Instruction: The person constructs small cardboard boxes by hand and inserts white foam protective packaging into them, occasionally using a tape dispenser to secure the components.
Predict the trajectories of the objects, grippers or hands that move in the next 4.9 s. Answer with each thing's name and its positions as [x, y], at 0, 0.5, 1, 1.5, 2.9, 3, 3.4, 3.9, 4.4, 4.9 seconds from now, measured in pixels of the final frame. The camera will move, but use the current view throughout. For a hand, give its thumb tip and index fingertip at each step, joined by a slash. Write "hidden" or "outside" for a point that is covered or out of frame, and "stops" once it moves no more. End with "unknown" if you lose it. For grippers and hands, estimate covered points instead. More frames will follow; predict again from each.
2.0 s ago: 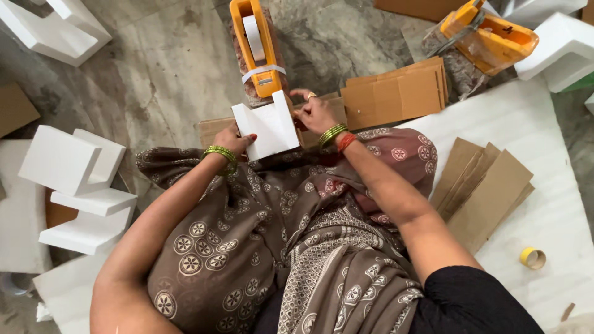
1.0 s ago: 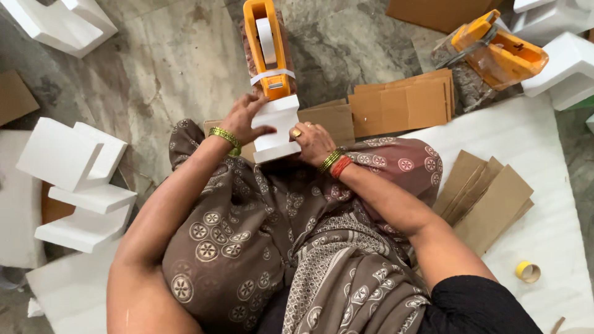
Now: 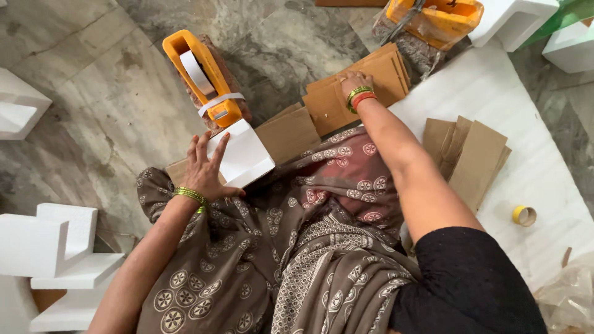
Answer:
white U-shaped foam piece: [241, 154] [239, 157] [224, 179] [227, 189] [245, 161] [242, 162] [240, 165] [242, 163] [246, 161] [247, 166]
creased brown cardboard strip: [357, 90] [365, 100] [223, 155] [229, 153] [237, 167] [232, 168] [222, 175] [230, 177] [235, 167] [234, 175]
left hand: [241, 195]/[226, 134] [241, 196]/[223, 136] [239, 192]/[225, 142] [216, 157]/[208, 137] [227, 151]/[221, 129] [226, 151]/[220, 130] [226, 150]/[220, 133] [230, 144]/[227, 131] stops
right hand: [344, 79]/[339, 74] [357, 72]/[361, 76] [246, 140]/[250, 131] [250, 143]/[255, 136] [266, 137]/[270, 137] [265, 139]/[270, 138] [242, 175]/[250, 173] [244, 168]/[246, 167] [264, 145]/[257, 137] [263, 120]/[253, 110]

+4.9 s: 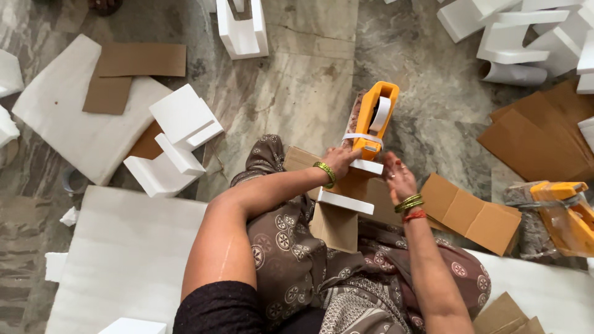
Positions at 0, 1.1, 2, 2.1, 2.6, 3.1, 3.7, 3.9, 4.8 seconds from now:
right hand: [387, 167]/[383, 155] [365, 171]/[371, 160] [375, 159]/[372, 160] [374, 178]/[371, 179] [358, 188]/[359, 185] [370, 181]/[377, 180] [365, 153]/[365, 159] [359, 161]/[360, 161] [371, 143]/[370, 147]

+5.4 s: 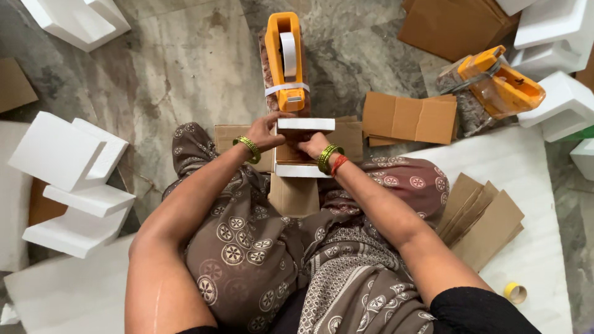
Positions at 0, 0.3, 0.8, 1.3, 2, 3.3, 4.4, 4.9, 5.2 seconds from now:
white U-shaped foam piece: [304, 148] [306, 146] [306, 149] [307, 151] [309, 152] [297, 145] [292, 173] [291, 157] [291, 160]
creased brown cardboard strip: [294, 151] [295, 148] [304, 148] [306, 151] [306, 152] [296, 146] [289, 175] [289, 157] [290, 159]
tan cardboard wrapper strip: [294, 195] [296, 193] [297, 191] [300, 193] [303, 194] [311, 147] [286, 140] [281, 128] [286, 127]
left hand: [283, 138]/[292, 117] [293, 131]/[294, 114] [293, 134]/[292, 121] [298, 135]/[291, 123] [288, 123]/[291, 124] [289, 159]/[269, 125] [264, 164]/[282, 139] [267, 152]/[270, 131] [268, 149]/[282, 125]
right hand: [292, 144]/[295, 140] [301, 142]/[299, 137] [295, 107]/[299, 108] [292, 103]/[293, 108] [307, 142]/[308, 116] [307, 153]/[323, 151] [301, 138]/[300, 137] [329, 124]/[326, 120] [340, 116]/[342, 110]

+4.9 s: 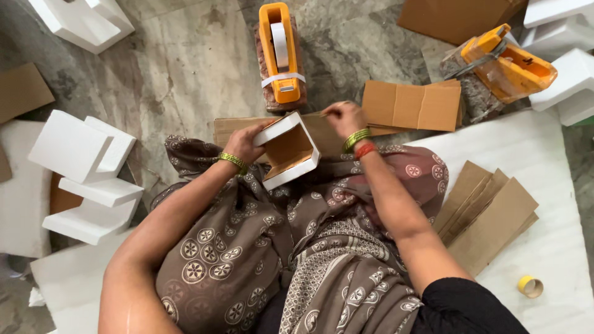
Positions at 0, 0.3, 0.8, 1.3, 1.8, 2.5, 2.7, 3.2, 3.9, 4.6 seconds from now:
white U-shaped foam piece: [290, 151] [290, 154] [288, 150] [286, 153] [286, 151] [283, 148] [286, 149] [280, 152] [285, 151] [304, 148]
creased brown cardboard strip: [288, 151] [289, 153] [286, 151] [283, 153] [283, 152] [279, 150] [282, 150] [278, 153] [283, 151] [303, 148]
left hand: [265, 146]/[268, 126] [266, 143]/[280, 119] [270, 135]/[284, 117] [269, 140]/[279, 119] [272, 136]/[284, 118] [268, 134]/[283, 116] [267, 132]/[283, 115] [262, 139]/[279, 120] [264, 139]/[269, 121] [288, 133]/[289, 116]
right hand: [329, 117]/[326, 113] [341, 108]/[342, 101] [295, 138]/[287, 115] [295, 133]/[289, 113] [283, 83]/[289, 89] [298, 142]/[297, 141] [296, 142]/[307, 132] [309, 116]/[308, 112] [284, 115]/[288, 113] [287, 88]/[295, 95]

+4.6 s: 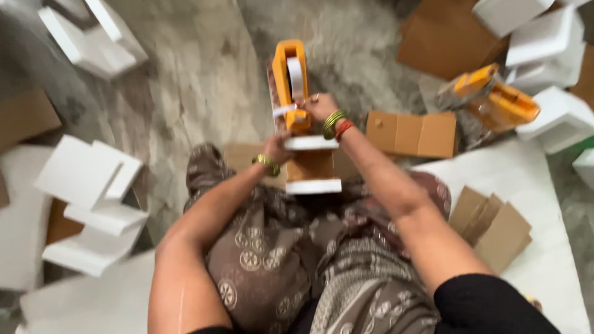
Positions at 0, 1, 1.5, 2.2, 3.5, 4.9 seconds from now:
white U-shaped foam piece: [312, 165] [315, 156] [312, 157] [315, 159] [314, 152] [315, 145]
creased brown cardboard strip: [311, 165] [305, 161] [311, 157] [313, 160] [313, 158] [312, 145]
left hand: [297, 150]/[299, 134] [307, 151]/[309, 126] [299, 142]/[299, 131] [303, 143]/[295, 128] [295, 145]/[295, 130] [298, 140]/[300, 125]
right hand: [297, 107]/[304, 114] [306, 150]/[309, 142] [312, 124]/[315, 123] [298, 116]/[301, 118] [338, 112]/[339, 106] [312, 157]/[311, 153]

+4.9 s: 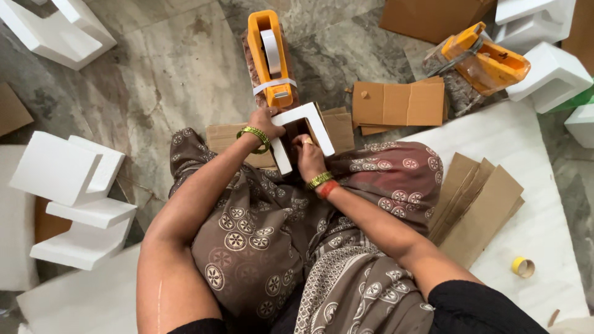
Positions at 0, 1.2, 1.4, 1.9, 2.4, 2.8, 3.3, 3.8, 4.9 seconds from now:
white U-shaped foam piece: [301, 133] [295, 149] [296, 149] [297, 151] [291, 149] [314, 166] hidden hidden hidden
creased brown cardboard strip: [297, 133] [296, 153] [297, 153] [298, 155] [292, 155] [313, 170] hidden hidden hidden
white U-shaped foam piece: [84, 233] [84, 233] [84, 233] [84, 233] [84, 233] [84, 233] [84, 233] [84, 233] [227, 116]
left hand: [282, 129]/[284, 113] [278, 144]/[275, 127] [278, 143]/[274, 128] [279, 143]/[277, 112] [281, 142]/[277, 104] [204, 107]/[200, 100] [189, 109]/[183, 97] [76, 169]/[11, 159] [239, 132]/[257, 99]
right hand: [299, 145]/[298, 141] [279, 101]/[282, 107] [276, 102]/[280, 109] [281, 130]/[285, 119] [295, 140]/[287, 121] [298, 136]/[295, 136] [162, 116]/[116, 101] [304, 159]/[299, 150] [306, 134]/[305, 122]

